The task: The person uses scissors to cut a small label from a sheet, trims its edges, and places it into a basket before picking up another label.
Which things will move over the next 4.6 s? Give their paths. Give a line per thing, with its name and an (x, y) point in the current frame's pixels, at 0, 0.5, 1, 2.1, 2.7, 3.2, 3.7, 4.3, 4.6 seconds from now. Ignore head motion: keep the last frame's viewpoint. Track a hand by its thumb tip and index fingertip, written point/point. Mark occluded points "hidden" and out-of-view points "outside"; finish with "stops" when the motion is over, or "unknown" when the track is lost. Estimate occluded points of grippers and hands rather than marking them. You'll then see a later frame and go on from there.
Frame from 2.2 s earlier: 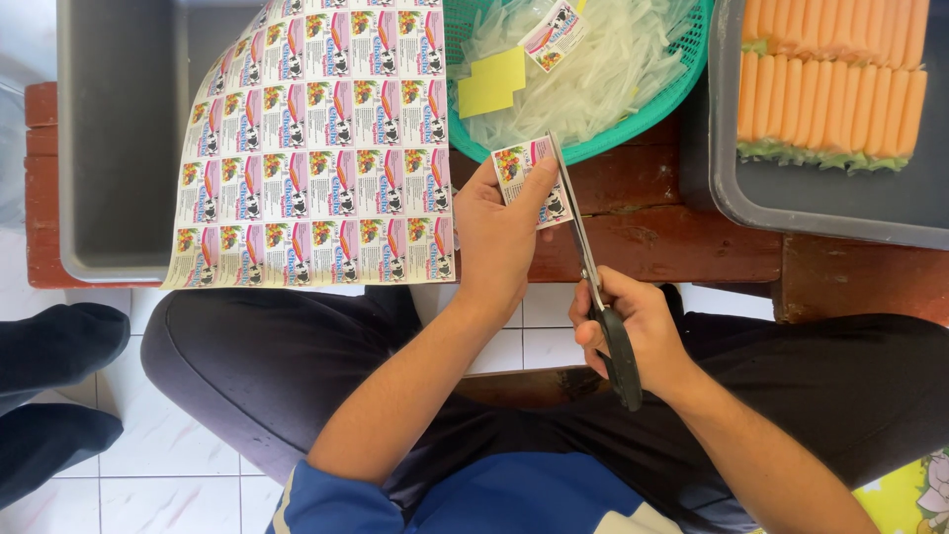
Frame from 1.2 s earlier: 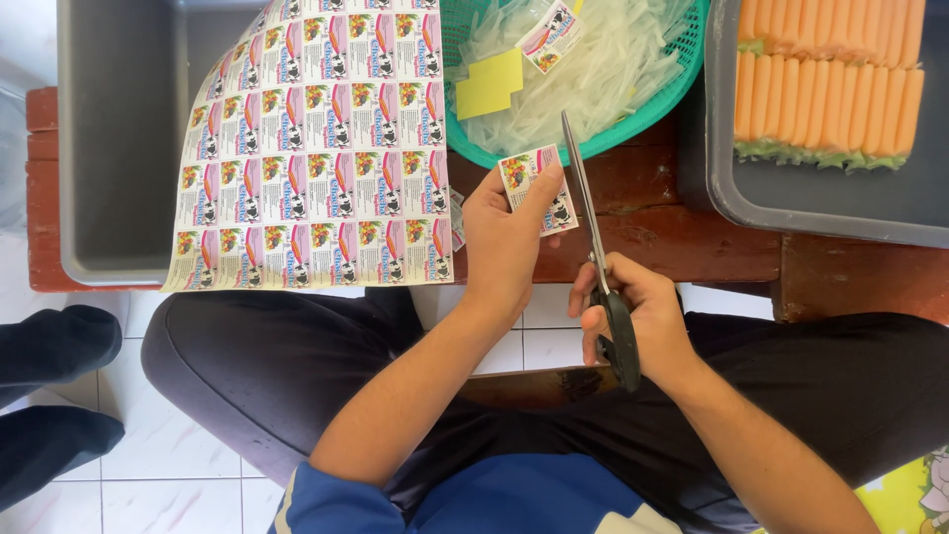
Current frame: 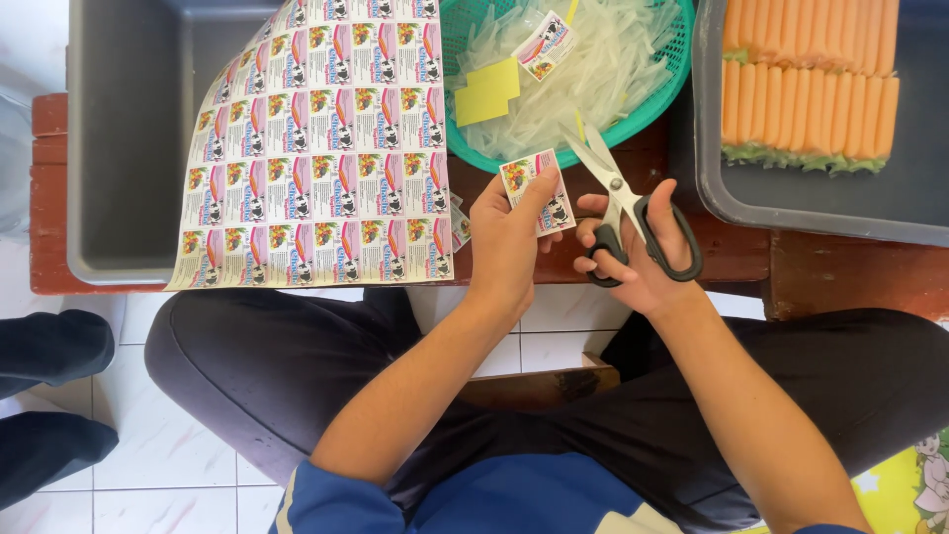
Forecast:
black-handled scissors: (624, 200) (646, 202) (648, 191) (644, 205) (535, 205) (596, 119) (602, 0) outside (643, 93)
small printed label: (538, 194) (533, 195) (536, 198) (551, 203) (469, 223) (466, 235) stops
small printed label: (544, 46) (544, 46) (544, 46) (544, 46) (544, 46) (544, 46) (544, 46) (532, 24) (546, 93)
left hand: (549, 171)/(552, 180) (542, 170)/(545, 181) (549, 174)/(552, 182) (558, 198)/(564, 199) (481, 238)/(492, 227) (531, 198)/(523, 176) (543, 104)/(532, 90) (551, 103)/(549, 96) (554, 111)/(566, 111)
right hand: (678, 182)/(583, 206) (712, 189)/(604, 203) (712, 176)/(602, 193) (585, 229)/(603, 206) (503, 228)/(511, 214) (549, 139)/(570, 124) (565, 36)/(594, 23) (569, 36)/(592, 22) (582, 116)/(619, 103)

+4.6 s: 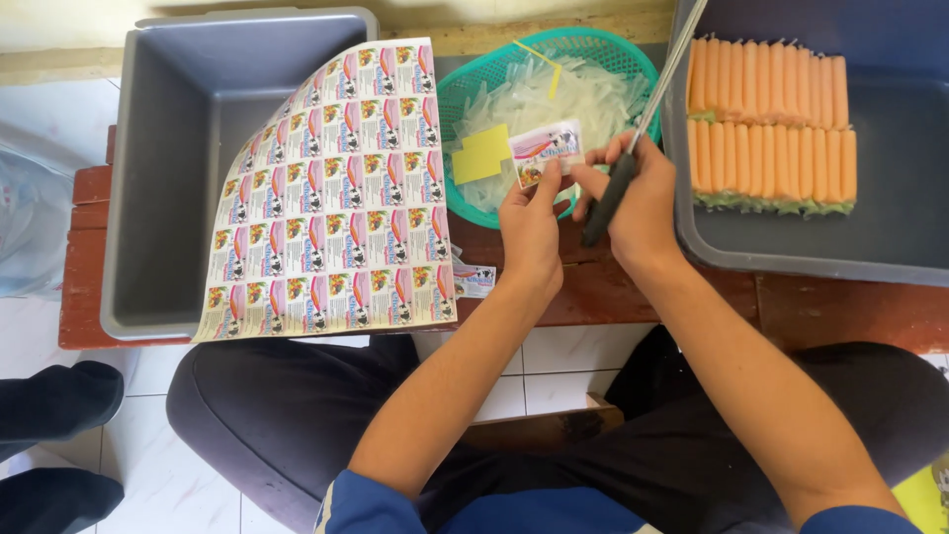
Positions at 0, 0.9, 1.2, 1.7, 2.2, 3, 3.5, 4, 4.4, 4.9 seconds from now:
black-handled scissors: (632, 148) (688, 236) (681, 237) (679, 253) (615, 318) stops
small printed label: (547, 154) (620, 234) (614, 237) (566, 207) (517, 183) (543, 197) stops
left hand: (552, 164)/(563, 163) (605, 231)/(612, 240) (616, 241)/(623, 240) (578, 224)/(571, 205) (537, 202)/(508, 180) (567, 217)/(539, 190) (575, 220)/(553, 190) (573, 223)/(554, 196) stops
right hand: (578, 169)/(610, 157) (630, 250)/(663, 240) (627, 251)/(655, 242) (626, 278)/(656, 270) (600, 356)/(600, 332) (611, 355)/(602, 332) stops

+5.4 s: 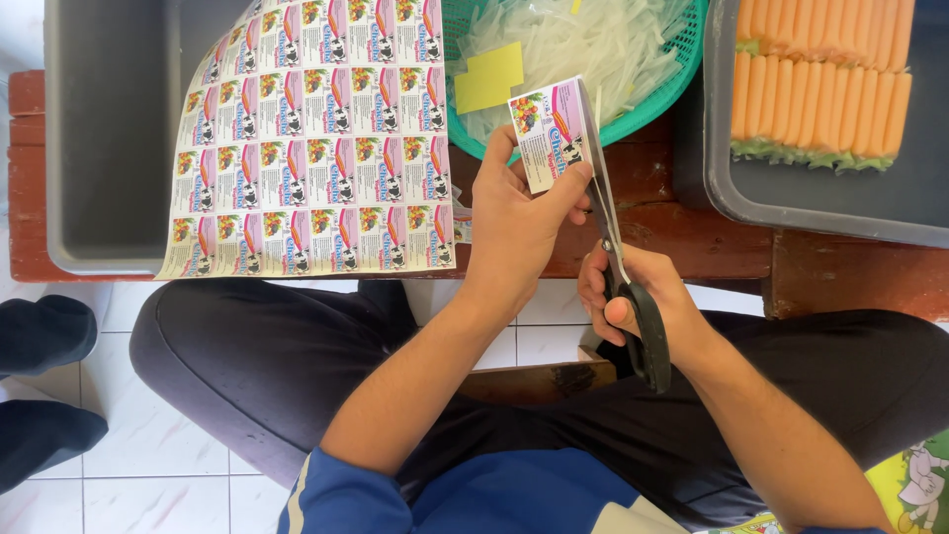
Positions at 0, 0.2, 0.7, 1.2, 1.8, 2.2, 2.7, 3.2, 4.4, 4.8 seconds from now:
left hand: (585, 164)/(556, 136) (584, 164)/(557, 137) (586, 165)/(556, 136) (585, 164)/(560, 135) (586, 165)/(560, 138) (577, 155)/(576, 147) (571, 149)/(580, 157) stops

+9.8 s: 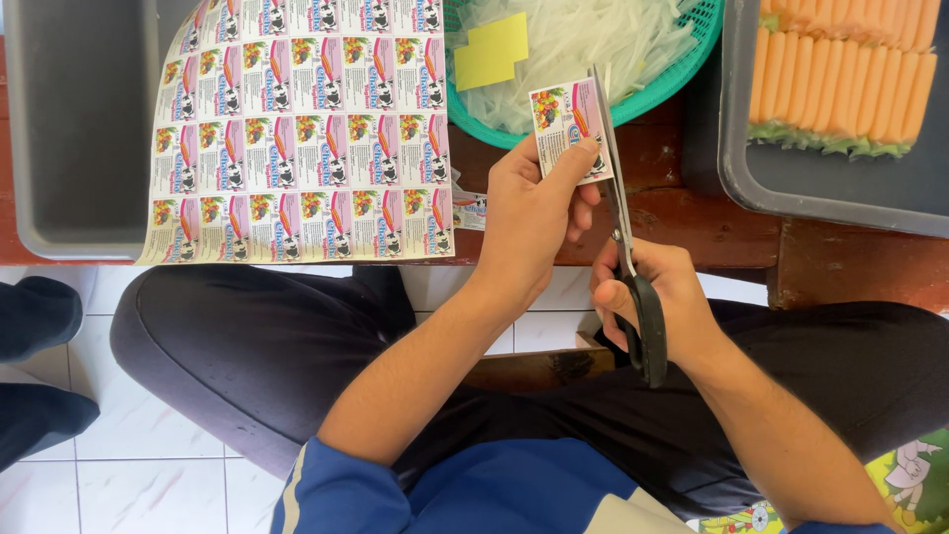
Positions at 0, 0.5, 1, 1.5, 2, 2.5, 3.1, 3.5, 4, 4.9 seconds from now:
black-handled scissors: (629, 267) (628, 264) (633, 261) (632, 261) (635, 246) (607, 249) (592, 259) (667, 209) (690, 159) (608, 45)
small printed label: (571, 132) (571, 132) (574, 135) (576, 135) (586, 139) (531, 120) (520, 120) (560, 121) (596, 146) (543, 68)
left hand: (590, 143)/(593, 154) (590, 142)/(593, 154) (593, 143)/(595, 157) (595, 145)/(597, 160) (601, 150)/(603, 164) (551, 132)/(561, 140) (538, 130)/(548, 141) (579, 137)/(577, 138) (605, 154)/(608, 161) (521, 108)/(538, 94)
right hand: (605, 288)/(606, 295) (604, 288)/(603, 293) (606, 282)/(605, 288) (603, 279)/(607, 290) (602, 265)/(610, 275) (575, 278)/(589, 279) (563, 290)/(565, 265) (611, 232)/(630, 212) (627, 167)/(658, 154) (574, 81)/(584, 55)

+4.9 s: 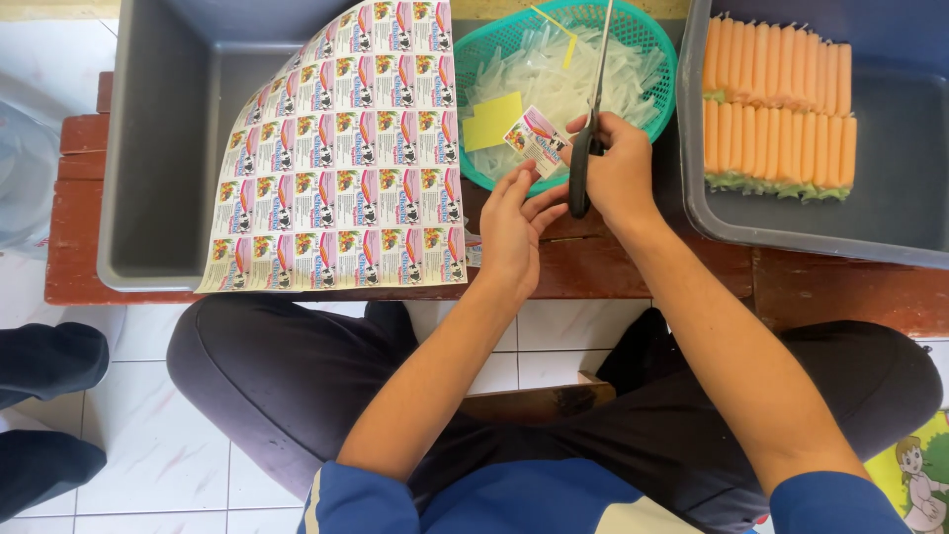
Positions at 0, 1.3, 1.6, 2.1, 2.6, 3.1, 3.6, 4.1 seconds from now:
black-handled scissors: (592, 122) (546, 194) (564, 158) (551, 99) (519, 101) (571, 88) (617, 234) (623, 254)
small printed label: (538, 141) (498, 228) (481, 250) stops
small printed label with yellow backing: (498, 113) (498, 113) (498, 113) (498, 113) (489, 117) (507, 97) (553, 206) (558, 221)
left hand: (521, 173)/(535, 161) (529, 265)/(516, 233) (516, 264)/(494, 236) (514, 197)/(509, 168) (510, 196)/(513, 170) (494, 191)/(514, 174) (521, 200)/(556, 206) (536, 219)/(554, 225)
right hand: (565, 150)/(572, 130) (528, 221)/(532, 203) (533, 184)/(546, 178) (524, 127)/(532, 120) (505, 136)/(519, 123) (542, 122)/(559, 114) (597, 219)/(620, 232) (601, 235)/(625, 250)

